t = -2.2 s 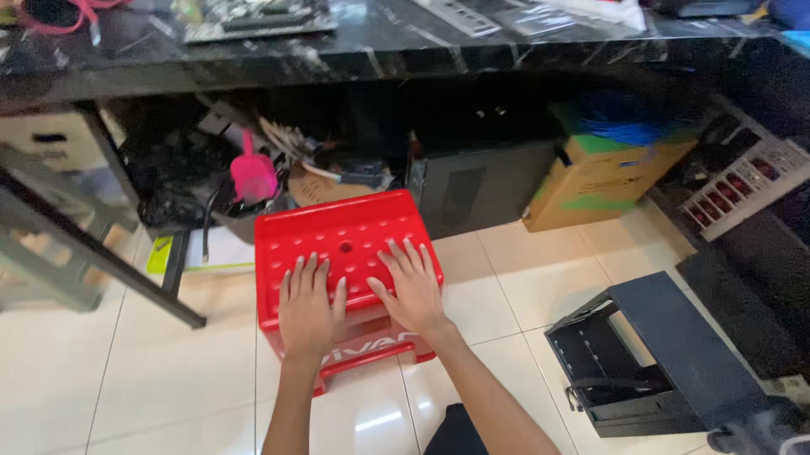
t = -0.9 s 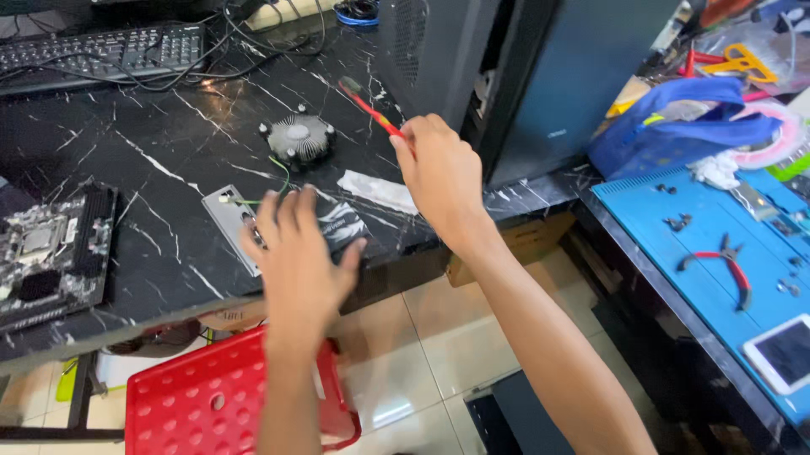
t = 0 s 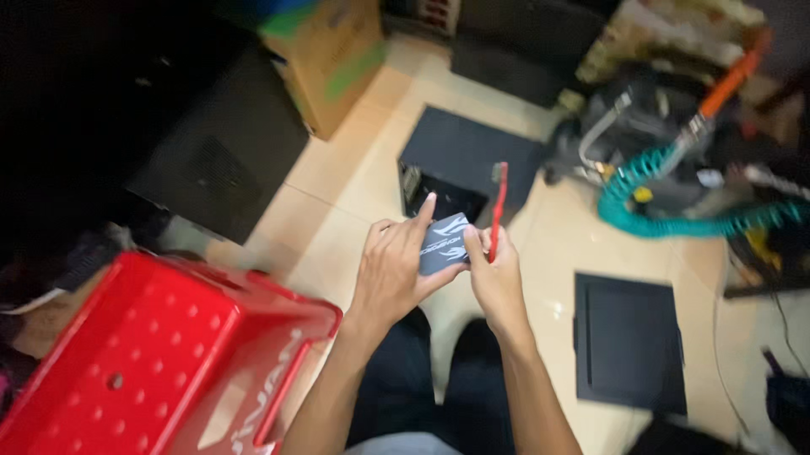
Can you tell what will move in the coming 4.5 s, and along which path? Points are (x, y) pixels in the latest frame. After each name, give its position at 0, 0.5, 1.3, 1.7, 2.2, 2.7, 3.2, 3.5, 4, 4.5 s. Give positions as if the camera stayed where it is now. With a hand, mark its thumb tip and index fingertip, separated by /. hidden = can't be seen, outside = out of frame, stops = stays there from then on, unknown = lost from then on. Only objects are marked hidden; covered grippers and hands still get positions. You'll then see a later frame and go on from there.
red toothbrush: (497, 215) (612, 310) (651, 344) (607, 316) (585, 335) (551, 373) outside outside (529, 424) (471, 406)
black SSD with white logo: (444, 244) (540, 293) (569, 312) (543, 304) (522, 315) (491, 337) outside (489, 421) (478, 396) (467, 387)
black open computer case: (466, 171) (466, 171) (458, 249) (475, 279) (469, 291) stops
left hand: (463, 269)/(432, 199) (483, 203)/(469, 200) (471, 277)/(459, 270) (492, 349)/(482, 326) (473, 378)/(469, 332) (491, 436)/(471, 370) outside (488, 445)/(487, 422) (465, 419)/(466, 407) (444, 397)/(455, 388)
right hand: (475, 233)/(480, 251) (567, 309)/(582, 330) (593, 334)/(614, 362) (568, 315)/(586, 340) (548, 328)/(576, 347) (513, 357)/(534, 359) outside outside (493, 419)/(504, 432) (482, 416)/(485, 425)

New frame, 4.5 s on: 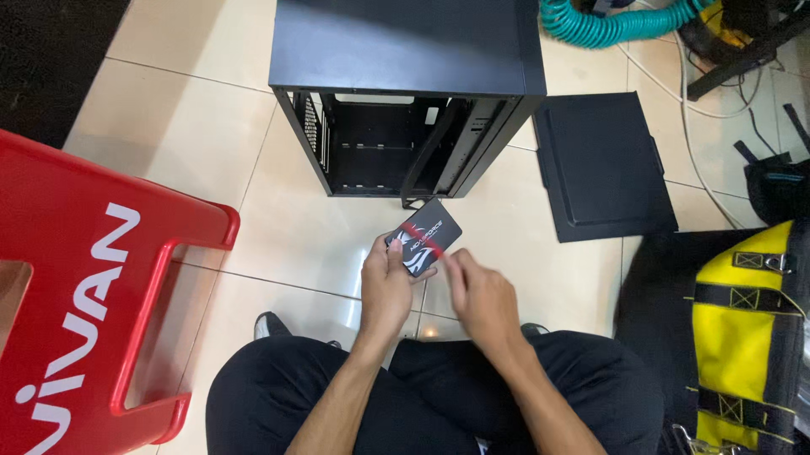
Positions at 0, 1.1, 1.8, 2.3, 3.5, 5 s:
red toothbrush: (433, 248) (493, 253) (474, 263) (485, 250) (472, 249) (453, 260)
black SSD with white logo: (424, 236) (441, 252) (444, 247) (437, 242) (429, 230) (422, 232)
left hand: (393, 247)/(408, 238) (420, 250)/(438, 253) (413, 248)/(431, 244) (404, 243)/(424, 238) (396, 236)/(416, 232) (388, 237)/(408, 228)
right hand: (452, 262)/(458, 277) (493, 278)/(491, 287) (470, 277)/(472, 290) (473, 276)/(471, 281) (468, 277)/(465, 287) (450, 284)/(449, 294)

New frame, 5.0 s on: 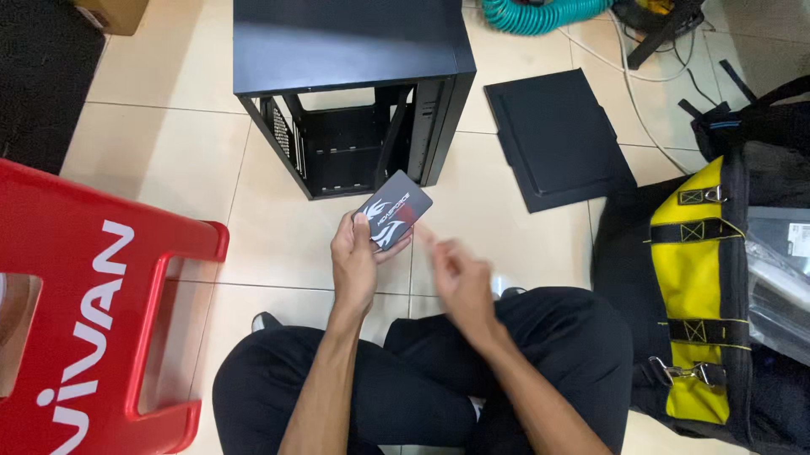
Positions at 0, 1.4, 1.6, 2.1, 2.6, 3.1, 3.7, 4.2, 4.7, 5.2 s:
red toothbrush: (427, 235) (454, 222) (443, 233) (452, 230) (499, 202) (497, 197) (445, 216) (416, 247) (432, 227) (446, 222)
black SSD with white logo: (394, 211) (411, 223) (410, 222) (389, 217) (437, 232) (418, 220) (404, 216) (406, 222) (400, 211) (393, 205)
left hand: (363, 219)/(381, 210) (383, 225)/(400, 222) (380, 223)/(398, 219) (358, 222)/(374, 214) (420, 255)/(435, 241) (415, 246)/(411, 228) (403, 240)/(404, 238) (404, 241)/(405, 239) (394, 240)/(399, 223) (383, 235)/(390, 216)
right hand: (427, 257)/(428, 267) (449, 248)/(447, 262) (439, 252)/(435, 261) (446, 256)/(443, 266) (478, 210)/(479, 230) (443, 217)/(470, 227) (438, 248)/(435, 259) (433, 251)/(433, 262) (427, 251)/(424, 265) (441, 248)/(441, 263)

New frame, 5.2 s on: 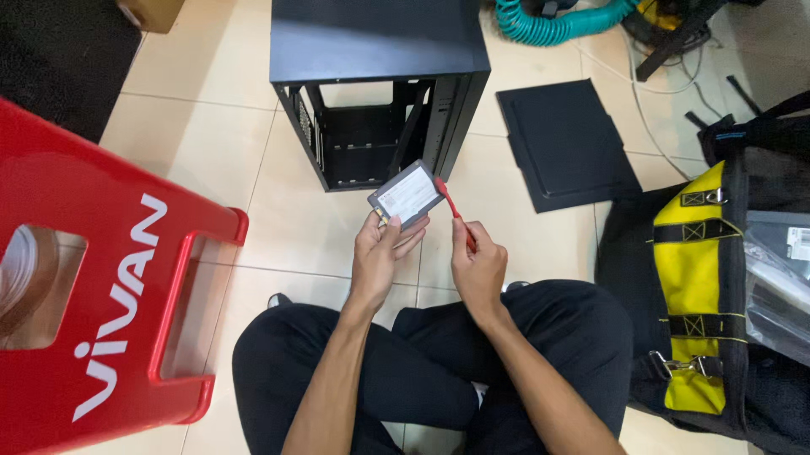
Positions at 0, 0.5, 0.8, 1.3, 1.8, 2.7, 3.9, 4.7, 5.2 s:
red toothbrush: (456, 215) (436, 231) (424, 239) (447, 221) (460, 216) (456, 221) (412, 260) (428, 254) (407, 279)
black SSD with white logo: (408, 196) (400, 192) (404, 196) (419, 212) (422, 212) (408, 196) (368, 229) stops
left hand: (397, 222)/(404, 207) (390, 219)/(396, 204) (393, 224)/(400, 208) (407, 234)/(415, 218) (409, 234)/(418, 219) (396, 223)/(403, 206) (323, 242)/(380, 196) (314, 224)/(382, 206) (319, 218)/(384, 205)
right hand: (450, 239)/(449, 254) (445, 244)/(443, 262) (436, 252)/(437, 266) (439, 243)/(438, 255) (451, 240)/(449, 253) (449, 240)/(449, 261) (431, 271)/(435, 290) (432, 278)/(428, 285) (426, 280)/(423, 289)

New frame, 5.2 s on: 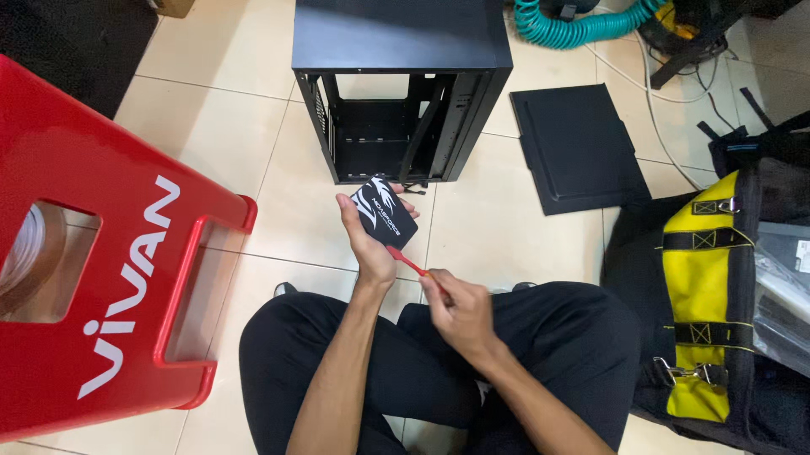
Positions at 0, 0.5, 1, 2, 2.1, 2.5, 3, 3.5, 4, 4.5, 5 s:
red toothbrush: (419, 270) (418, 270) (436, 246) (427, 249) (425, 249) (428, 247) (430, 252) (440, 254) (496, 211) (463, 229) (449, 249)
black SSD with white logo: (383, 214) (382, 219) (390, 220) (407, 229) (408, 229) (419, 231) (418, 234) (402, 227) (418, 236) (422, 236) (428, 238)
left hand: (336, 204)/(401, 195) (337, 204)/(400, 196) (335, 210)/(412, 197) (365, 210)/(426, 212) (370, 209)/(429, 212) (386, 216)/(440, 224) (381, 216)/(438, 224) (360, 206)/(425, 215) (460, 279)/(420, 214) (430, 248)/(415, 209) (430, 248)/(420, 195)
right hand: (437, 272)/(434, 281) (426, 279)/(421, 287) (432, 270)/(426, 279) (432, 260)/(431, 276) (427, 264)/(429, 282) (435, 254)/(431, 270) (433, 263)/(432, 283) (433, 275)/(432, 288) (481, 232)/(478, 254) (471, 244)/(479, 263) (471, 250)/(470, 250)

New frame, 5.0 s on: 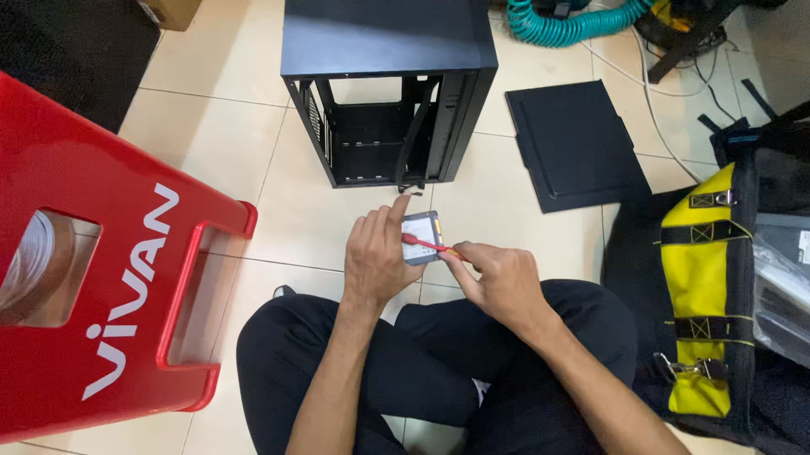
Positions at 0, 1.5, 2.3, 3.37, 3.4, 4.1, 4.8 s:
red toothbrush: (438, 248) (448, 226) (462, 214) outside outside outside (491, 32)
black SSD with white logo: (418, 238) (395, 229) (396, 233) outside outside outside hidden
left hand: (420, 247)/(407, 195) (354, 190)/(417, 216) (359, 192)/(419, 220) outside outside outside (299, 127)/(246, 81)
right hand: (459, 248)/(459, 248) (448, 245)/(455, 253) (453, 236)/(457, 244) outside/(30, 328) outside outside (442, 101)/(486, 77)

